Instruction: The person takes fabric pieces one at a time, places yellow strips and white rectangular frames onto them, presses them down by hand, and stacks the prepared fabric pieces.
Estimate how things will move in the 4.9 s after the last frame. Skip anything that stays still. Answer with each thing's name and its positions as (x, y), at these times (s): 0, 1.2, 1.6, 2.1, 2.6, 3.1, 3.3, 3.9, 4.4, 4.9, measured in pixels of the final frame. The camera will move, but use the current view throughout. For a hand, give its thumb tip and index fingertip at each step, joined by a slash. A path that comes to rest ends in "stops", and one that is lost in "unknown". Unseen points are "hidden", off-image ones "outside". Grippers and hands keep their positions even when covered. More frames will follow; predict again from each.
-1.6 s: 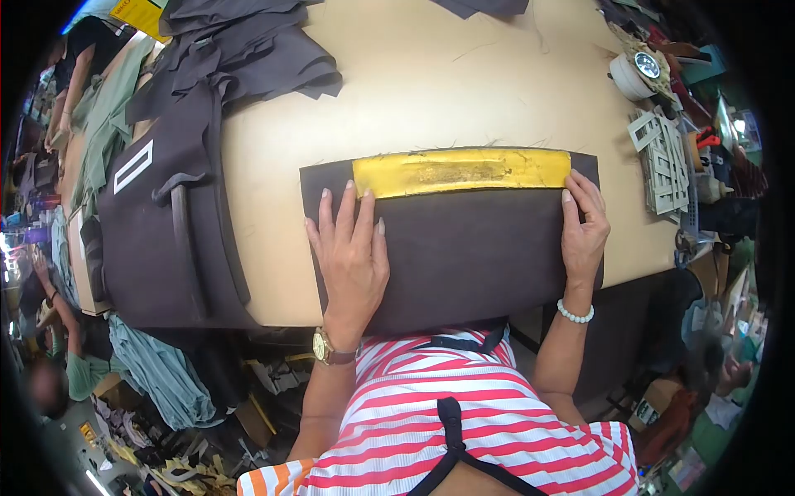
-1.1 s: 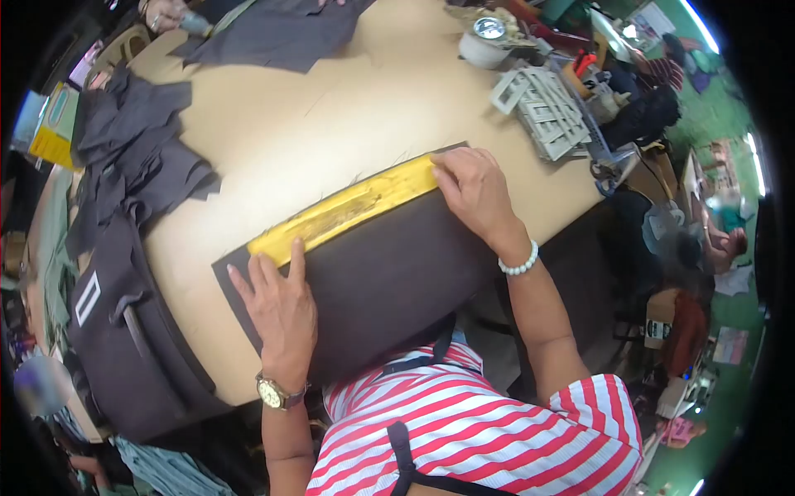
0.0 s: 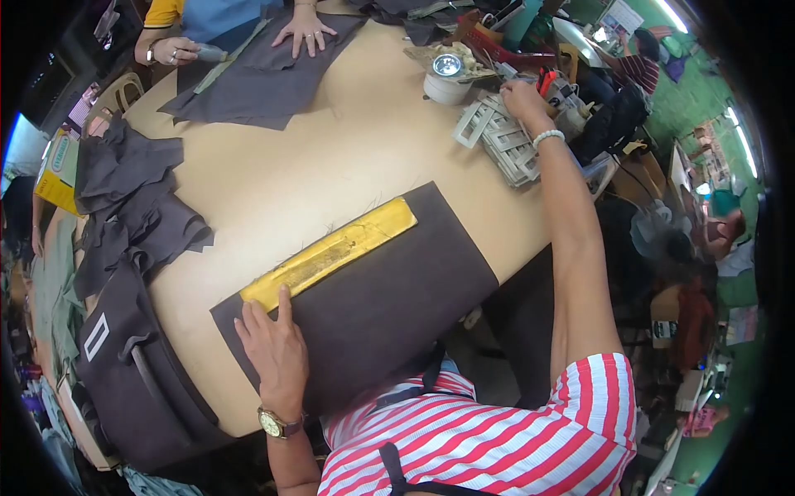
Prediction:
white rectangular frame: hidden (265, 289) (271, 295) (285, 288) (289, 298) (228, 352) (289, 335) (355, 286) (342, 288) (342, 287)
white rectangular frame: hidden (326, 309) (318, 313) (315, 282) (342, 311) (526, 145) hidden hidden hidden hidden
left hand: (286, 325)/(280, 288) (237, 287)/(280, 254) (238, 302)/(257, 258) (252, 305)/(273, 258) (258, 306)/(272, 268) (201, 348)/(202, 302) (307, 328)/(287, 289) (270, 309)/(258, 274) (287, 320)/(262, 273) (289, 320)/(264, 274)
right hand: (499, 91)/(501, 90) (372, 359)/(383, 361) (322, 350)/(305, 312) (278, 303)/(287, 275) (293, 291)/(287, 282) (537, 84)/(541, 80) (458, 155)/(437, 154) (395, 256)/(391, 234) (384, 254)/(387, 231) (385, 256)/(390, 231)

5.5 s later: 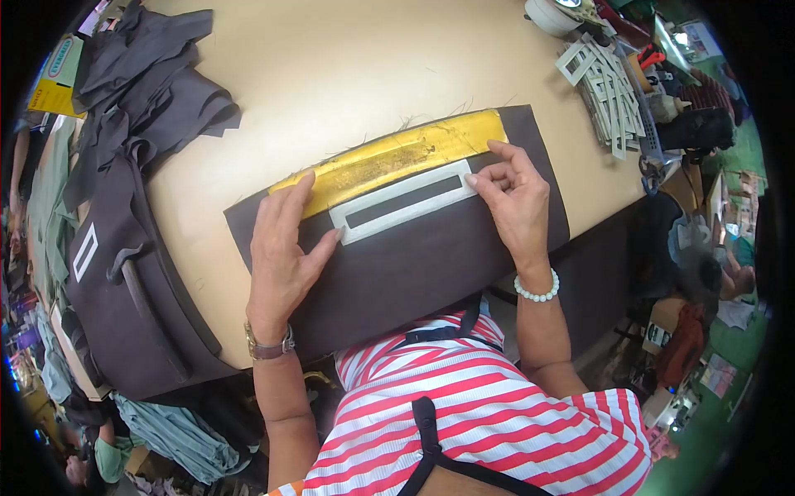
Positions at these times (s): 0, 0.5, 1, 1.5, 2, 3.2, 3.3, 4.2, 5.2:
yellow strip: (388, 160) (388, 160) (388, 160) (388, 160) (388, 160) (351, 85) (356, 79) (373, 74) (373, 74)
dark fabric piece: (404, 248) (404, 248) (404, 248) (404, 248) (404, 248) (404, 248) (404, 248) (142, 393) (137, 324)
white rectangular frame: (404, 201) (403, 199) (404, 197) (404, 197) (404, 197) (404, 197) (404, 197) (97, 373) (85, 254)
left hand: (326, 235)/(311, 171) (329, 234)/(318, 181) (330, 266)/(351, 230) (320, 263)/(354, 231) (317, 269)/(349, 235) (292, 279)/(247, 263) (283, 278)/(241, 267) (89, 427)/(77, 414) (97, 222)/(82, 228)
right hand: (472, 177)/(488, 147) (472, 180)/(478, 159) (353, 260)/(369, 199) (457, 202)/(471, 164) (383, 258)/(385, 226) (408, 96)/(412, 52) (420, 93)/(434, 45) (100, 310)/(84, 255) (120, 202)/(124, 154)

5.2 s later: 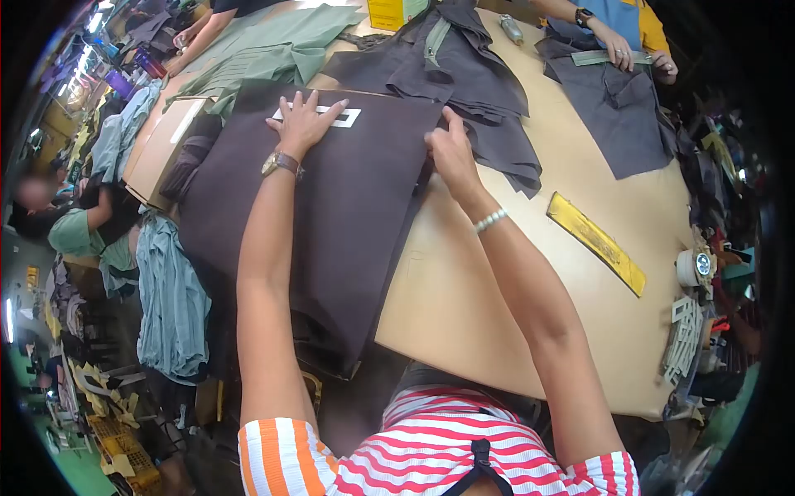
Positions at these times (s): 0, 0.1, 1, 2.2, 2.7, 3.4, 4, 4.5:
dark fabric piece: (320, 217) (319, 218) (308, 181) stops
dark claw hammer: hidden (430, 208) (374, 235) hidden (354, 234) stops
dark fabric piece: hidden hidden hidden (579, 467) (584, 459) (542, 320) (544, 332) (529, 344)
left hand: (345, 111)/(314, 93) (346, 108)/(313, 93) (340, 112)/(321, 94) (478, 182)/(483, 133) (558, 333)/(575, 289) (517, 307)/(503, 265) (550, 380)/(582, 329) (528, 403)/(565, 366)
right hand: (427, 140)/(445, 114) (421, 169)/(433, 122) (413, 188)/(409, 152) (602, 408)/(609, 408) (647, 464)/(644, 454) (592, 302)/(616, 283) (630, 333)/(640, 324) (601, 242)/(610, 233)

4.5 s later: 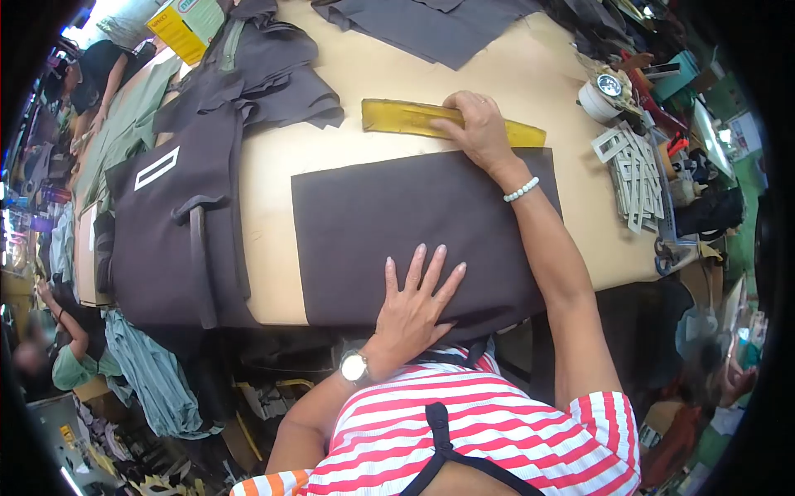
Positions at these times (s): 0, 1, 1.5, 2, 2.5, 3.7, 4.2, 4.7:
yellow strip: (450, 123) (442, 223) (439, 212) (435, 195) stops
left hand: (450, 325)/(462, 268) (374, 257)/(343, 213) (362, 247)/(344, 210) (359, 239)/(349, 208) (359, 237)/(354, 212) stops
right hand: (437, 120)/(445, 106) (545, 234)/(556, 216) (532, 224)/(542, 206) (519, 222)/(524, 201) stops

